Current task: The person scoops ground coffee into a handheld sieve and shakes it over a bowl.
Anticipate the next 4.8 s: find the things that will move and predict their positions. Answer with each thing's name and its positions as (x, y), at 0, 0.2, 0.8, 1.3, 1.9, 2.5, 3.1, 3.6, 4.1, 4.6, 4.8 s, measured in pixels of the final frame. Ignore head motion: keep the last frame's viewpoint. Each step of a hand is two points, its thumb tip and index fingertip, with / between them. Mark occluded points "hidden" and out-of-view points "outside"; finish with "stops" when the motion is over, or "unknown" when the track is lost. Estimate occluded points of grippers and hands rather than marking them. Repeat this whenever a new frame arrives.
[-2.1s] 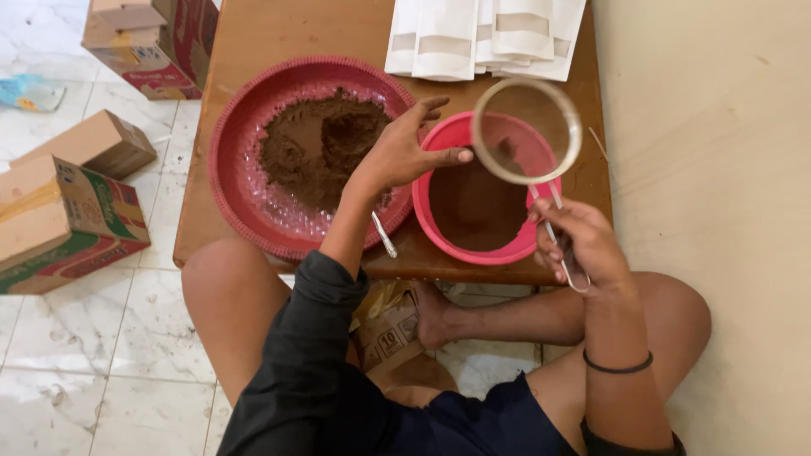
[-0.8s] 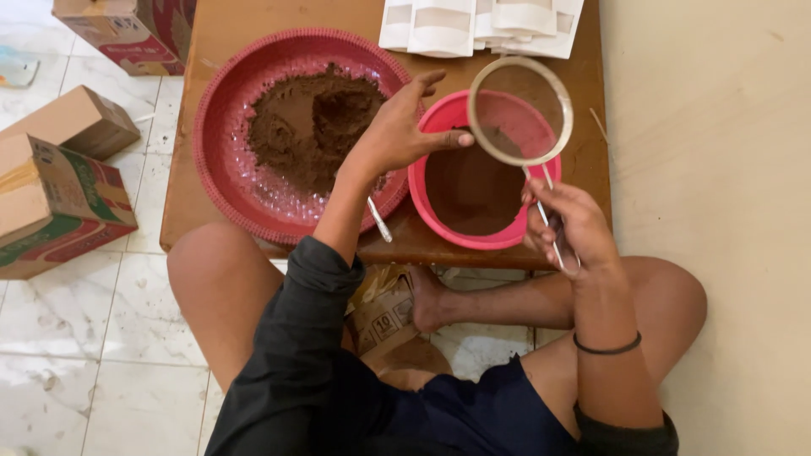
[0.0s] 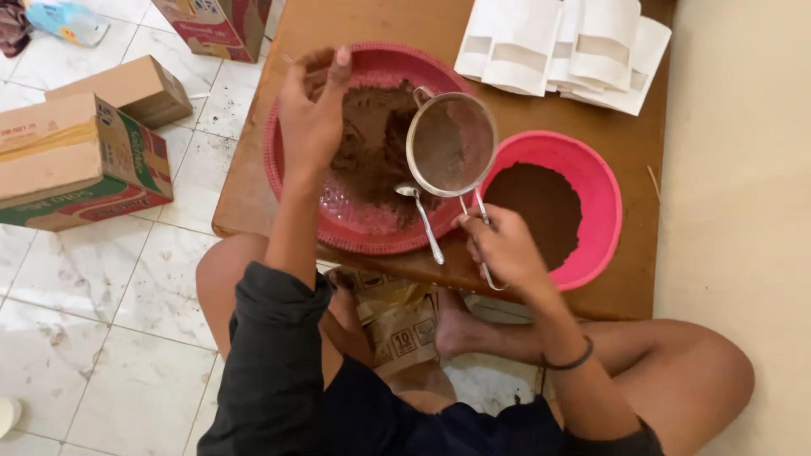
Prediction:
metal mesh sieve with wire handle: (452, 149) (422, 139) (408, 139) (421, 138) (405, 154) (415, 141) (417, 144) (409, 145) (408, 144) (446, 131) (461, 125)
left hand: (344, 58)/(333, 56) (334, 54)/(332, 57) (332, 57)/(350, 61) (301, 71)/(314, 51) (318, 63)/(327, 53) (303, 60)/(318, 47) (332, 63)/(336, 52) (344, 65)/(338, 49) (332, 62)/(334, 52) (413, 159)/(394, 187) (442, 181)/(419, 203)
right hand: (467, 221)/(458, 228) (443, 219)/(442, 216) (418, 209)/(427, 213) (426, 204)/(425, 220) (421, 210)/(423, 228) (425, 205)/(427, 226) (425, 208)/(422, 220) (419, 216)/(421, 221) (419, 218)/(426, 225) (431, 224)/(428, 208) (438, 225)/(430, 214)

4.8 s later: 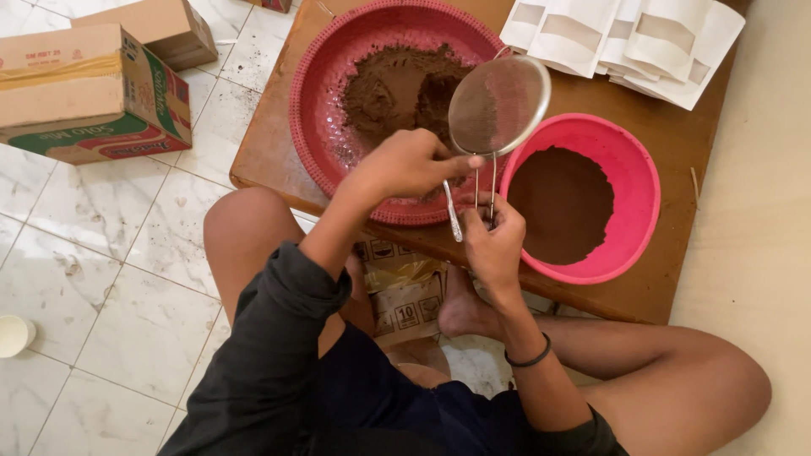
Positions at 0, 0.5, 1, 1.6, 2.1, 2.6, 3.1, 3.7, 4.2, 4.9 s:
metal mesh sieve with wire handle: (497, 111) (496, 94) (457, 83) (463, 55) (413, 40) (378, 31) (381, 30) (385, 29) stops
small metal spoon: (449, 200) (449, 200) (449, 200) (449, 200) (441, 190) (415, 178) (411, 159) (407, 187) (409, 150) (413, 155)
left hand: (475, 168)/(446, 190) (495, 166)/(471, 176) (478, 153)/(467, 166) (425, 118)/(432, 118) (384, 118)/(373, 107) (353, 102)/(351, 93) (357, 99)/(354, 92) (360, 103)/(358, 95) (364, 106)/(358, 99) (365, 107)/(359, 104)
right hand: (464, 214)/(456, 202) (454, 218)/(450, 202) (468, 205)/(455, 207) (426, 218)/(440, 204) (460, 240)/(467, 211) (451, 205)/(449, 187) (461, 171)/(464, 158) (459, 158)/(463, 148) (446, 135)/(444, 133) (443, 153)/(436, 161)

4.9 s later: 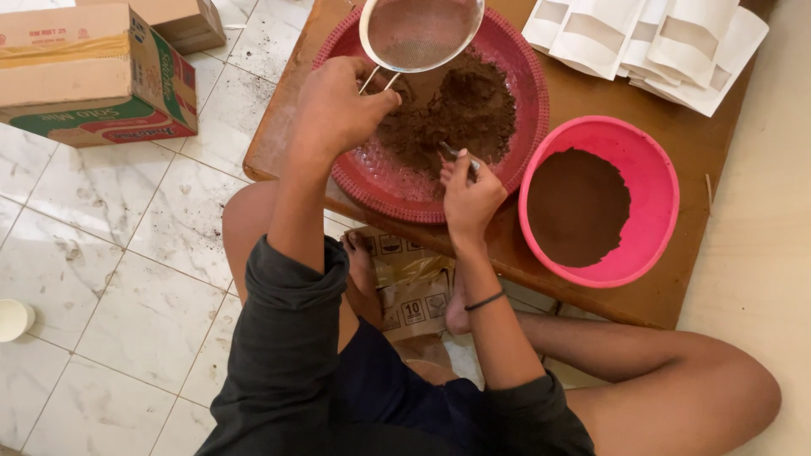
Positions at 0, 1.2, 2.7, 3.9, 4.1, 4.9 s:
metal mesh sieve with wire handle: (418, 28) (405, 31) (407, 91) (433, 100) (433, 100) (417, 88)
small metal spoon: (452, 155) (455, 158) (500, 132) (460, 117) (459, 120) (499, 143)
left hand: (389, 102)/(382, 99) (387, 99)/(372, 94) (393, 146)/(369, 140) (400, 148)/(390, 153) (401, 145)/(390, 151) (396, 136)/(382, 144)
right hand: (462, 152)/(453, 159) (475, 169)/(450, 175) (521, 146)/(489, 154) (466, 168)/(457, 147) (471, 166)/(462, 145) (510, 177)/(513, 159)

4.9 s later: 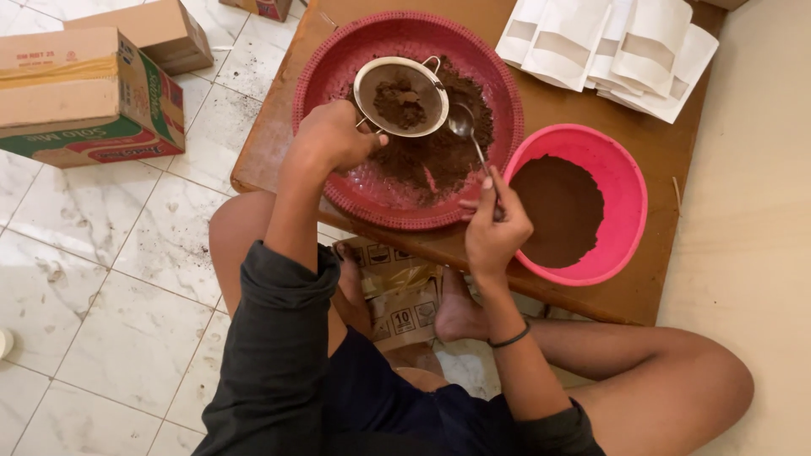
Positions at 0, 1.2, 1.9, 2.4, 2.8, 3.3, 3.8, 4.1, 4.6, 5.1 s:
metal mesh sieve with wire handle: (399, 99) (501, 106) (593, 165) (594, 171) (605, 180) (612, 178) (619, 177) (612, 177) (612, 178) (621, 177)
small metal spoon: (478, 148) (461, 185) stops
left hand: (380, 144)/(367, 153) (451, 145)/(449, 157) (562, 219)/(571, 226) (579, 254)/(580, 237) (569, 217)/(568, 217) (562, 181)/(545, 151) stops
right hand: (490, 180)/(492, 164) (500, 247)/(494, 245) (589, 237)/(535, 244) (592, 246)/(560, 257) (605, 253)/(568, 266) (615, 251)/(586, 272) (613, 252)/(588, 274) (606, 253)/(585, 276) (595, 254)/(584, 277) (597, 253)/(589, 277)

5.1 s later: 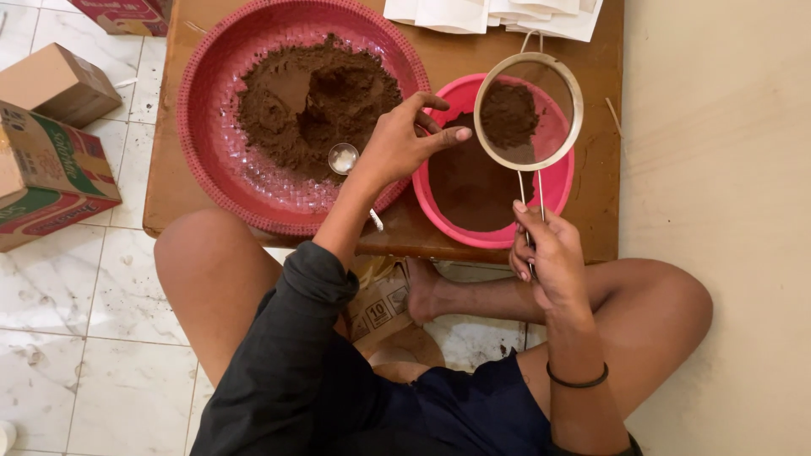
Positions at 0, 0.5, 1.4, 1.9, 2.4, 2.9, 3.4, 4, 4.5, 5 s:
metal mesh sieve with wire handle: (528, 118) (518, 120) (519, 147) (525, 148) (537, 145) (539, 145) (528, 146) (528, 142) (530, 133) (517, 119)
left hand: (466, 138)/(445, 110) (466, 135)/(446, 109) (465, 161)/(470, 109) (475, 153)/(452, 101) (474, 161)/(453, 96) (472, 157)/(452, 93) (471, 158)/(449, 92) (469, 146)/(443, 96) (470, 147)/(444, 96) (467, 137)/(438, 92)
right hand: (524, 204)/(523, 231) (522, 207)/(522, 232) (518, 208)/(507, 222) (530, 214)/(522, 227) (541, 222)/(536, 230) (538, 222)/(537, 233) (528, 223)/(524, 231) (528, 214)/(524, 224) (524, 204)/(522, 213) (516, 188)/(511, 201)

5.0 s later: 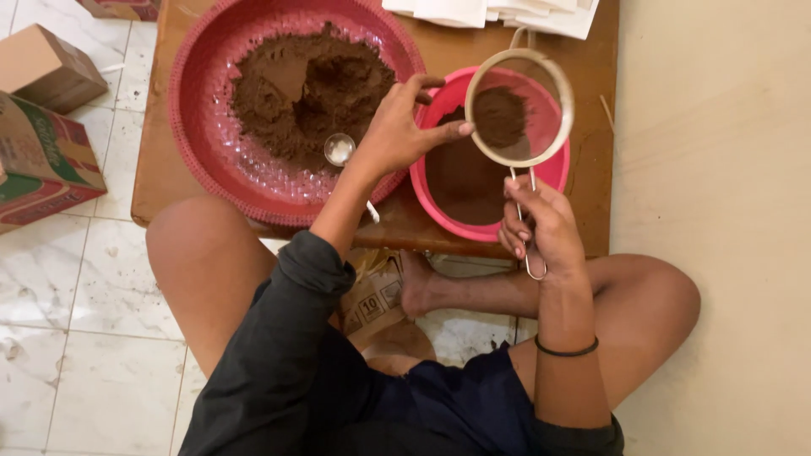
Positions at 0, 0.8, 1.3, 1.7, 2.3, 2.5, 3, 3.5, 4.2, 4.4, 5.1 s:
metal mesh sieve with wire handle: (520, 114) (527, 105) (537, 102) (547, 103) (547, 112) (543, 115) (544, 122) (561, 122) (564, 118) (568, 114) (566, 122)
left hand: (468, 132)/(440, 86) (474, 125)/(434, 74) (483, 118)/(442, 67) (487, 117)/(445, 66) (489, 121)/(452, 68) (489, 121)/(457, 68) (489, 131)/(466, 78) (491, 128)/(462, 71) (491, 130)/(463, 71) (486, 117)/(449, 69) (418, 116)/(408, 73)
right hand: (517, 183)/(511, 196) (519, 169)/(514, 176) (524, 166)/(517, 170) (533, 169)/(524, 177) (540, 187)/(533, 193) (533, 189)/(531, 201) (532, 196)/(524, 203) (546, 196)/(537, 204) (551, 191)/(542, 200) stops

